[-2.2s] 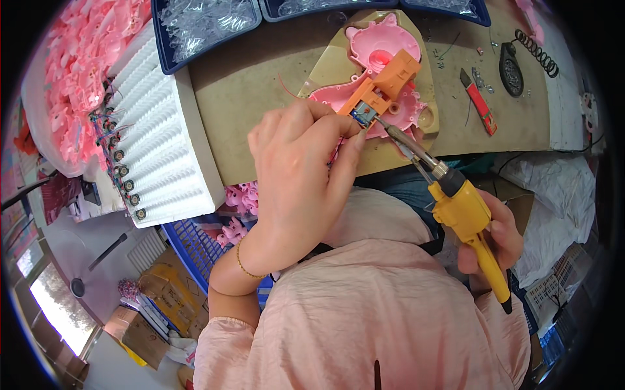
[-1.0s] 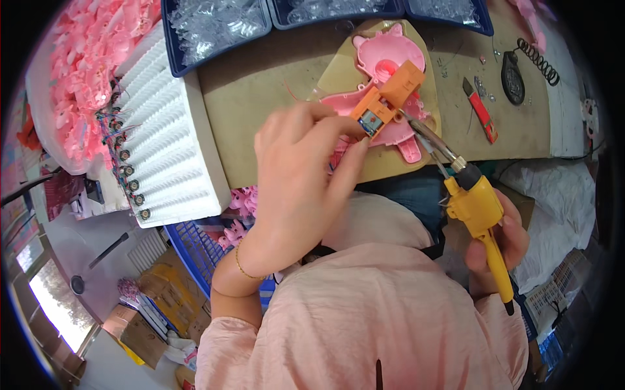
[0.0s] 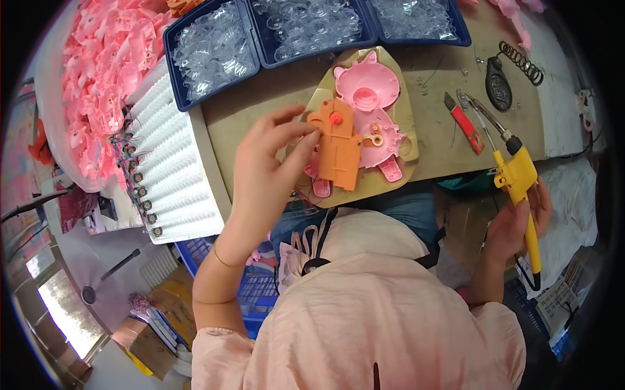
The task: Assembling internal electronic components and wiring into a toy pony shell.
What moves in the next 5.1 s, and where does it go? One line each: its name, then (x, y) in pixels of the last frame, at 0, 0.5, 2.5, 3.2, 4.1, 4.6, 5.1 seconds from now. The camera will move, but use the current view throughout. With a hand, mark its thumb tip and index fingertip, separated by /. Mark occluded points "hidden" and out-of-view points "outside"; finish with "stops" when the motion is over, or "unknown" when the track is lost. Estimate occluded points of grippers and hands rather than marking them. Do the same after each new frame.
yellow soldering gun: (517, 175) (473, 198) (563, 113) (550, 107) stops
orange gearbox module: (337, 144) (335, 131) (329, 145) (336, 150) (349, 181) (363, 164) (363, 164)
left hand: (313, 138)/(314, 126) (350, 159)/(346, 155) (268, 119)/(267, 111) (288, 174)/(282, 170) (313, 174)/(306, 152) (309, 186)/(305, 172) (301, 198)/(308, 158)
right hand: (525, 203)/(538, 179) (479, 255)/(510, 205) (569, 131)/(575, 115) (352, 120)/(341, 109) (337, 171)/(326, 156) (330, 162)/(332, 155) (326, 155)/(325, 141)

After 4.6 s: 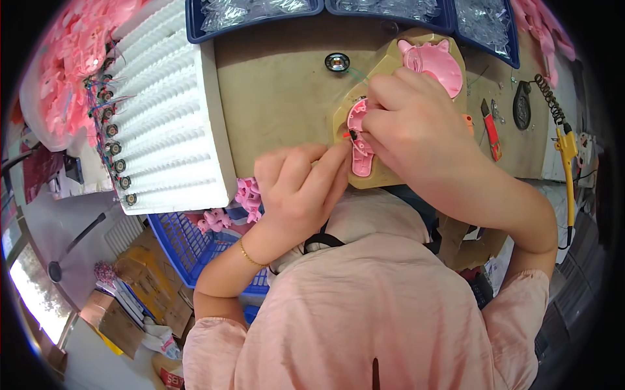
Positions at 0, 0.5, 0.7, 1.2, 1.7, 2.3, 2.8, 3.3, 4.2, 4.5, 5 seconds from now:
orange gearbox module: (468, 125) (468, 125) (468, 125) (468, 125) (410, 161) (396, 175) stops
left hand: (338, 161)/(344, 145) (323, 173)/(344, 129) (325, 174)/(344, 131) (330, 163)/(350, 127) (392, 91)/(388, 82) (418, 87)/(409, 78) (368, 51)/(369, 56) (385, 108)/(390, 86) (396, 94)/(395, 80) (398, 92)/(396, 80) (399, 91)/(391, 75)
right hand: (377, 140)/(383, 133) (374, 131)/(378, 116) (356, 131)/(354, 99) (393, 116)/(387, 78) (448, 178)/(453, 169) (426, 52)/(420, 40) (438, 146)/(440, 133) (446, 149)/(446, 142) (405, 129)/(402, 117) (408, 124)/(404, 113) (412, 180)/(423, 142)

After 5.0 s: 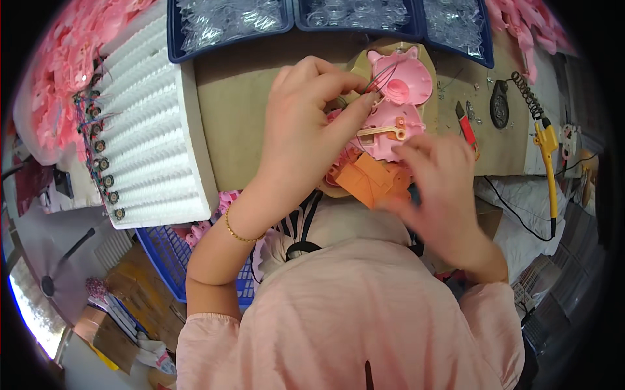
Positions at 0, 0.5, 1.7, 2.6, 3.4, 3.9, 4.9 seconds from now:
orange gearbox module: (374, 181) (367, 150) (387, 134) stops
small round speaker with wiring harness: (308, 83) (308, 83) (308, 83) (318, 79) (440, 101) (422, 96) (388, 89)
left hand: (367, 100)/(360, 86) (314, 134)/(313, 115) (359, 149)/(375, 126) (342, 118)/(331, 100) (360, 122)/(355, 96) (362, 127)/(361, 113) (366, 117)/(362, 106)
right hand: (387, 185)/(394, 149) (397, 168)/(382, 123) (401, 157)/(403, 107) (394, 99)/(395, 92) (420, 107)/(416, 99) (409, 101)/(411, 84) (400, 99)/(401, 90)

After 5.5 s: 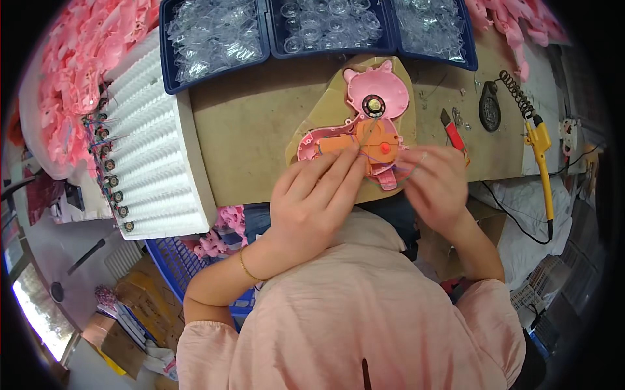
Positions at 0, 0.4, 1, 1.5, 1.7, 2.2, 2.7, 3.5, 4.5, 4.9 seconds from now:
clear plastic ring piece: hidden hidden hidden hidden hidden hidden hidden hidden (440, 158) (400, 153)
left hand: (343, 184)/(357, 159) (360, 180)/(372, 155) (377, 200)/(391, 185) (345, 185)/(357, 170) (353, 183)/(371, 165) (345, 200)/(359, 179) (344, 205)/(361, 173) (354, 204)/(365, 181) (96, 24)/(102, 18) (98, 176)/(97, 137)
right hand: (404, 175)/(399, 159) (414, 169)/(406, 168) (410, 200)/(413, 194) (413, 172)/(420, 169) (402, 202)/(407, 196) (407, 154)/(405, 143) (404, 159)/(406, 150) (382, 127)/(380, 110) (435, 171)/(438, 137) (399, 173)/(413, 152)

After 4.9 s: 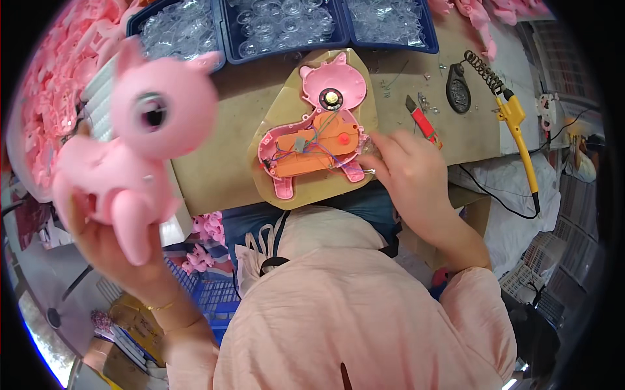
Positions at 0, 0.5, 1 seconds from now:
pink pony shell half with painted eye: (132, 156) (279, 96) (94, 170)
left hand: (72, 189)/(71, 155) (218, 134)/(248, 93) (163, 175)/(147, 140)
right hand: (365, 163)/(376, 140) (456, 52)/(409, 24) (399, 148)/(387, 112)

